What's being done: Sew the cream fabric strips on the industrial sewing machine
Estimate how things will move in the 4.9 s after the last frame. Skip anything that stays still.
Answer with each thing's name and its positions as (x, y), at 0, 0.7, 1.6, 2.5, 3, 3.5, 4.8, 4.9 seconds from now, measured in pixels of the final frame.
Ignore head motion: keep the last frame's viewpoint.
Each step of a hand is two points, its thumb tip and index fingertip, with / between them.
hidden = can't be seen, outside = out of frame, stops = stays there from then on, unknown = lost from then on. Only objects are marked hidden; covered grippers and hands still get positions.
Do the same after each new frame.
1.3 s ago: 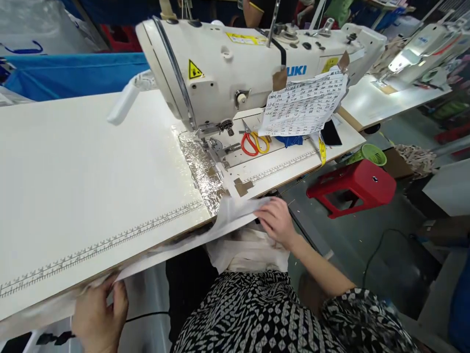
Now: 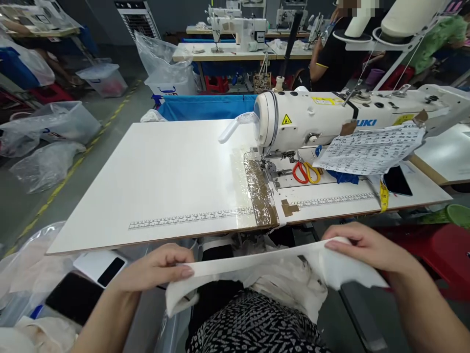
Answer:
cream fabric strip: (257, 261) (233, 195) (214, 186) (225, 234) (217, 234) (227, 225) (208, 242) (208, 242)
cream fabric strip: hidden hidden hidden hidden hidden hidden (277, 261) (279, 276)
left hand: (138, 272)/(125, 283) (93, 235)/(99, 220) (116, 230)/(113, 218) unknown
right hand: (268, 243)/(268, 251) (270, 215)/(259, 200) unknown

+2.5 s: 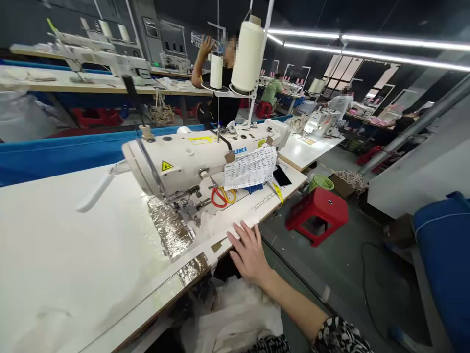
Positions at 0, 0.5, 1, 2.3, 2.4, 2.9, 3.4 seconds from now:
cream fabric strip: (158, 277) (149, 283) (155, 267) (126, 318) stops
cream fabric strip: hidden hidden hidden (205, 274) (207, 292) (169, 253) (156, 228)
right hand: (175, 254)/(169, 236) (175, 236)/(173, 223) (179, 242)/(176, 225) (180, 303)/(166, 303) (175, 309)/(171, 324) (194, 219)/(195, 219) (192, 229)/(180, 220)

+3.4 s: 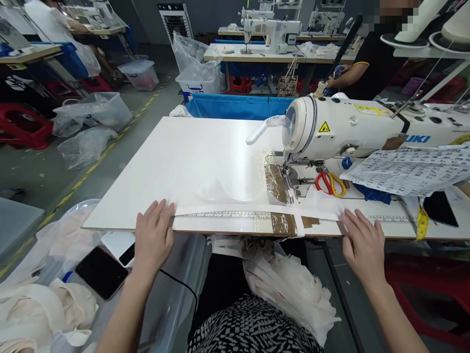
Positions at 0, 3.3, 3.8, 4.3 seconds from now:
cream fabric strip: (257, 206) (227, 243) (236, 248) (241, 236)
right hand: (287, 232)/(279, 215) (260, 220)/(264, 208) (275, 220)/(277, 209) (257, 225)/(248, 214)

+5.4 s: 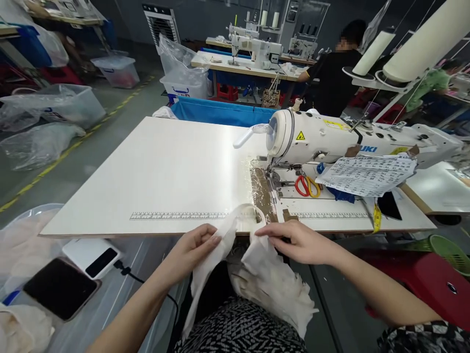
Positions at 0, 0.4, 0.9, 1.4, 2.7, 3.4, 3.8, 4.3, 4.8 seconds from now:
cream fabric strip: (239, 214) (240, 224) (238, 255) (244, 263) (249, 257) (250, 249) (235, 270) (238, 261) (239, 267)
red and yellow scissors: (306, 184) (306, 184) (306, 184) (306, 184) (306, 184) (306, 184) (306, 184) (310, 195) (291, 256)
left hand: (165, 238)/(161, 246) (180, 238)/(173, 248) (192, 244)/(179, 256) (196, 243)/(184, 254) (181, 253)/(174, 265) (165, 241)/(165, 248) (158, 223)/(162, 230) (185, 249)/(197, 245) (193, 252)/(194, 257)
right hand: (215, 240)/(200, 238) (206, 243)/(205, 252) (194, 247)/(195, 249) (196, 244)/(198, 243) (208, 249)/(218, 254) (231, 252)/(241, 263) (207, 260)/(206, 266) (250, 195)/(252, 195) (233, 254)/(238, 249)

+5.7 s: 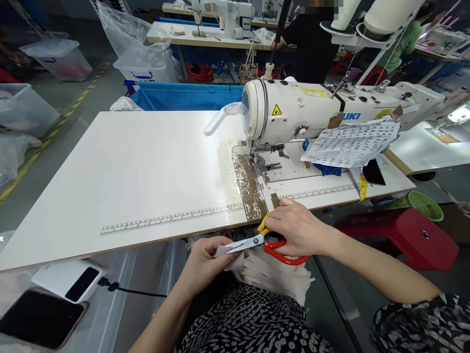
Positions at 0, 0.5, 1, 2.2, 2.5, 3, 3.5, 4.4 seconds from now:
cream fabric strip: (226, 254) (230, 253) (232, 260) (218, 259) (207, 247) stops
cream fabric strip: hidden hidden hidden hidden hidden (258, 277) (260, 284) (217, 189)
red and yellow scissors: (267, 240) (267, 242) (283, 219) (287, 173) stops
left hand: (185, 251)/(183, 257) (188, 251)/(177, 261) (185, 252)/(181, 262) (146, 267)/(151, 257) (116, 255)/(119, 244) (192, 270)/(191, 277) (200, 292)/(183, 298) (59, 240)/(62, 219)
right hand: (212, 241)/(216, 236) (211, 243)/(216, 239) (212, 221)/(228, 224) (177, 256)/(170, 249) (190, 252)/(183, 245) (211, 272)/(212, 276) (215, 279)/(216, 282) (249, 207)/(238, 194)

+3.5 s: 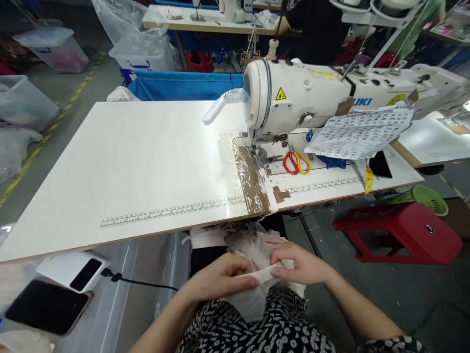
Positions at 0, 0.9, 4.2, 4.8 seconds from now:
cream fabric strip: (263, 277) (217, 178) (219, 250) (211, 239)
left hand: (201, 284)/(185, 289) (60, 231)/(62, 211) unknown
right hand: (217, 272)/(218, 274) (252, 201)/(242, 186) (210, 253)/(212, 250) (214, 255)/(217, 263)

